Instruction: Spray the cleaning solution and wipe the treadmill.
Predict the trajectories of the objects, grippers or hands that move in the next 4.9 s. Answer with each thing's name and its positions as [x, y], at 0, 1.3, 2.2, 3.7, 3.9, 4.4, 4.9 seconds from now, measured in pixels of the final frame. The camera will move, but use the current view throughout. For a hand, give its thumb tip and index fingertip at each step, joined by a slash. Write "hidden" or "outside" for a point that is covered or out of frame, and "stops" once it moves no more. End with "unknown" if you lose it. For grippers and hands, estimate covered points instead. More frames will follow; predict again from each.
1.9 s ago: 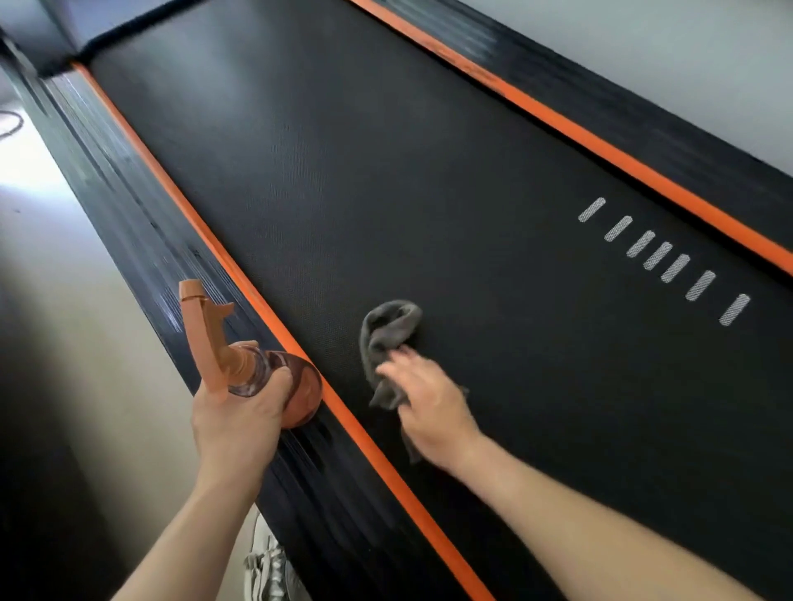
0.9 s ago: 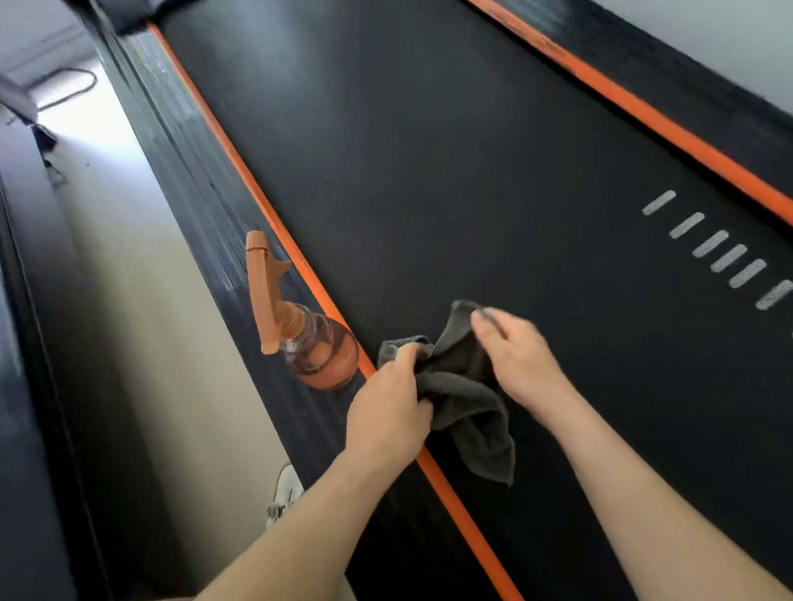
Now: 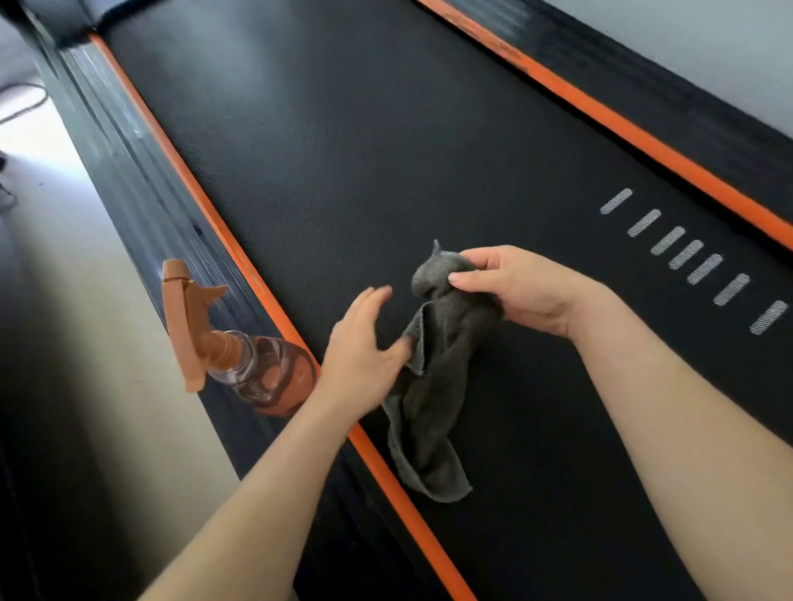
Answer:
dark gray cloth: [436, 366] [451, 348] [487, 360] [491, 395] [580, 507] [439, 412] [563, 341]
left hand: [407, 337]/[402, 290] [414, 389]/[414, 384] [469, 434]/[467, 387] [419, 435]/[427, 411] [490, 559]/[508, 536] [406, 445]/[402, 384] [552, 386]/[566, 343]
right hand: [449, 281]/[430, 283] [536, 318]/[522, 307] [481, 350]/[480, 308] [443, 423]/[433, 399] [517, 539]/[503, 513] [474, 470]/[448, 422] [557, 423]/[562, 374]

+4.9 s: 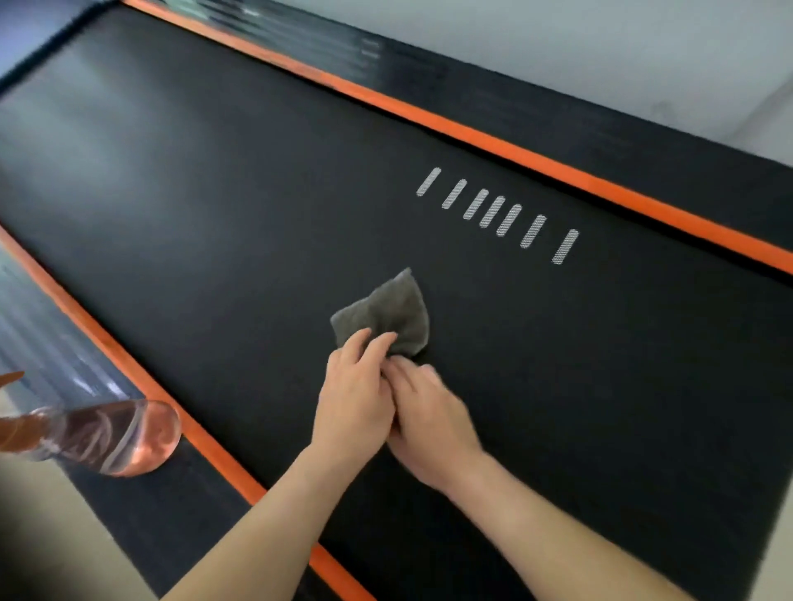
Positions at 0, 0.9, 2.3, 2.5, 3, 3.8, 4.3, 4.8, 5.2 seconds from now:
dark gray cloth: [387, 320] [574, 231] outside outside [758, 544] [776, 529] outside [762, 512] [652, 579]
left hand: [382, 363]/[388, 321] [526, 263]/[542, 227] [697, 340]/[736, 310] [705, 351]/[742, 330] [747, 406]/[777, 410] [779, 531]/[789, 490] [764, 459]/[792, 442] [688, 479]/[713, 476] [561, 522]/[594, 536]
right hand: [399, 395]/[400, 349] [557, 271]/[579, 230] outside outside [790, 501]/outside [770, 522]/[771, 494] [779, 539]/[786, 517] outside/[783, 541] [692, 591]/[685, 600]

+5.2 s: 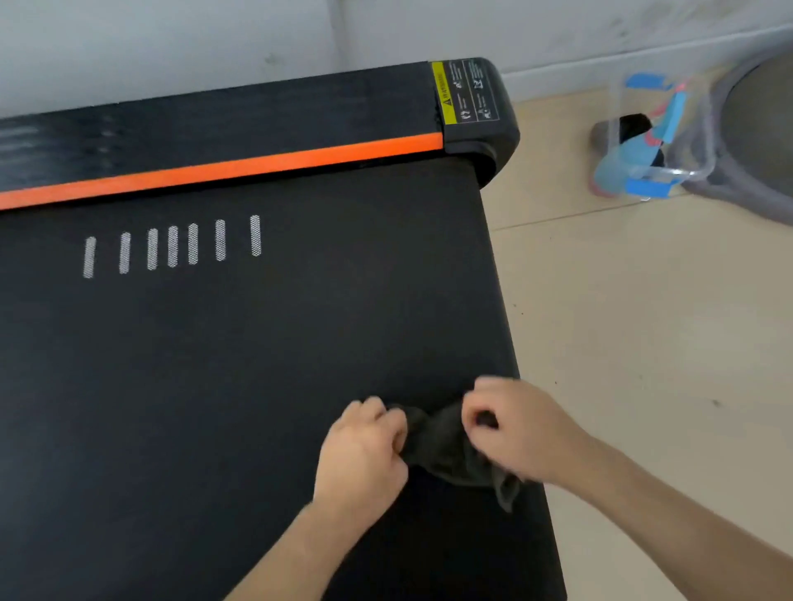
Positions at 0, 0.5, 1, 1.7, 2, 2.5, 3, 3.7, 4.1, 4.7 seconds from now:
dark gray cloth: [449, 446] [329, 486] [124, 582] outside outside outside outside outside outside outside
left hand: [378, 460]/[396, 455] [278, 526]/[313, 496] outside outside outside outside outside outside outside outside
right hand: [473, 431]/[473, 441] [367, 480]/[362, 475] [164, 536]/[129, 544] outside outside outside outside outside outside/[56, 599] outside/[439, 572]

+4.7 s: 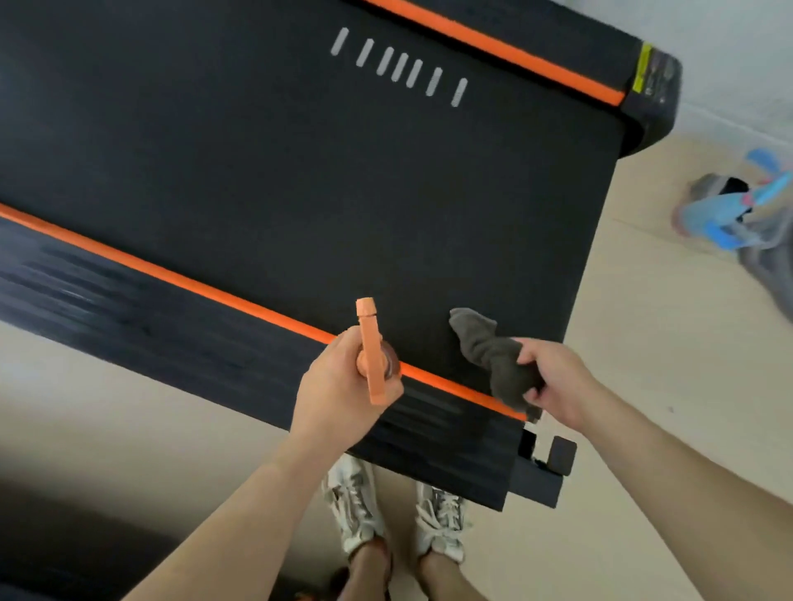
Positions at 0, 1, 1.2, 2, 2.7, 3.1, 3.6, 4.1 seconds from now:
orange spray bottle: [375, 357] [433, 329] stops
dark gray cloth: [498, 359] [469, 320] [536, 351] [650, 228] [606, 161] [560, 285] [581, 371] [577, 288]
left hand: [400, 377]/[387, 342] [470, 346]/[452, 314] [443, 384]/[428, 371] [639, 223]/[646, 210] [596, 189]/[627, 171] [541, 316]/[582, 294] [545, 402]/[564, 381] [573, 336]/[564, 321]
right hand: [512, 365]/[492, 344] [474, 314]/[477, 287] [565, 354]/[566, 346] [645, 226]/[653, 224] [617, 157]/[596, 164] [570, 281]/[547, 284] [585, 358]/[587, 363] [588, 260]/[572, 248]

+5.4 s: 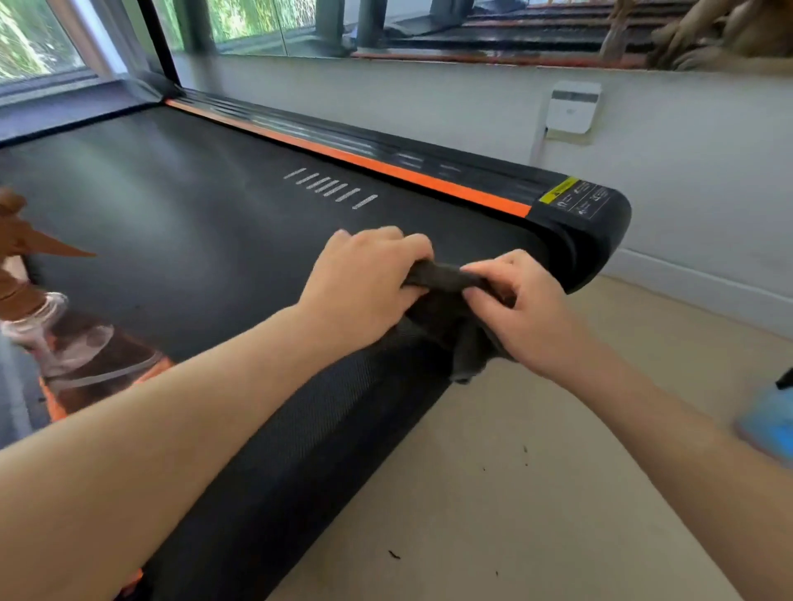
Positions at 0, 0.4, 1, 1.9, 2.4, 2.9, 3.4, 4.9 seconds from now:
orange spray bottle: [62, 341] [62, 341] [62, 341] [62, 341] [62, 341] [34, 348] outside outside
dark gray cloth: [452, 307] [490, 279] [527, 228] [213, 548] [201, 588] [102, 556] [33, 434] outside
left hand: [425, 275]/[426, 261] [453, 267]/[482, 262] [482, 226]/[510, 220] [131, 521]/[183, 508] [70, 330]/[25, 290] [46, 324]/[35, 296] outside outside
right hand: [466, 289]/[450, 275] [502, 302]/[494, 266] [537, 263]/[533, 227] outside/[199, 566] [190, 496]/[143, 515] outside/[122, 568] [7, 362]/outside outside

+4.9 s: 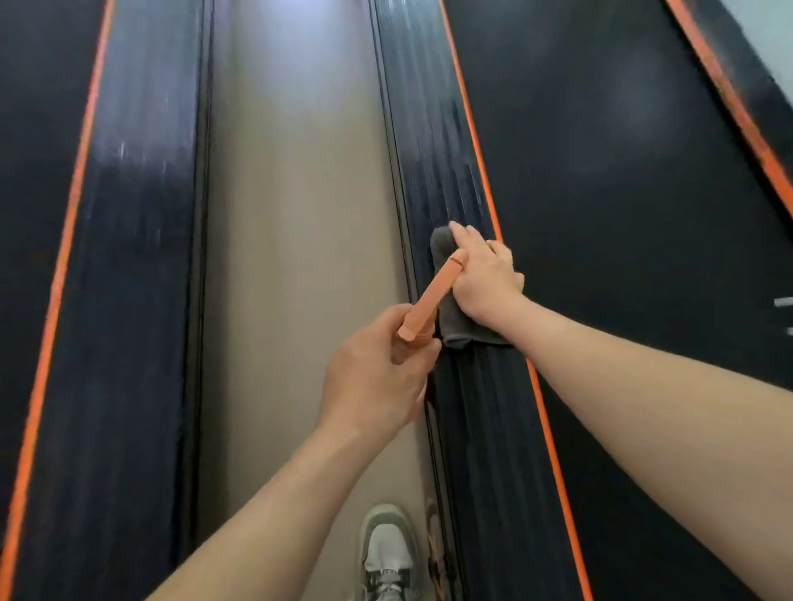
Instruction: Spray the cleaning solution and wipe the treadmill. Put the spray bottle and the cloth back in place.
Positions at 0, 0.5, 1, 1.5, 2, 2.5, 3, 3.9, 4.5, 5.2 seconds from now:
orange spray bottle: [424, 322] [378, 585] hidden hidden hidden hidden hidden hidden hidden hidden
dark gray cloth: [456, 304] outside hidden hidden hidden hidden hidden hidden hidden hidden
left hand: [431, 342]/[430, 338] outside unknown
right hand: [458, 263]/[450, 225] outside unknown

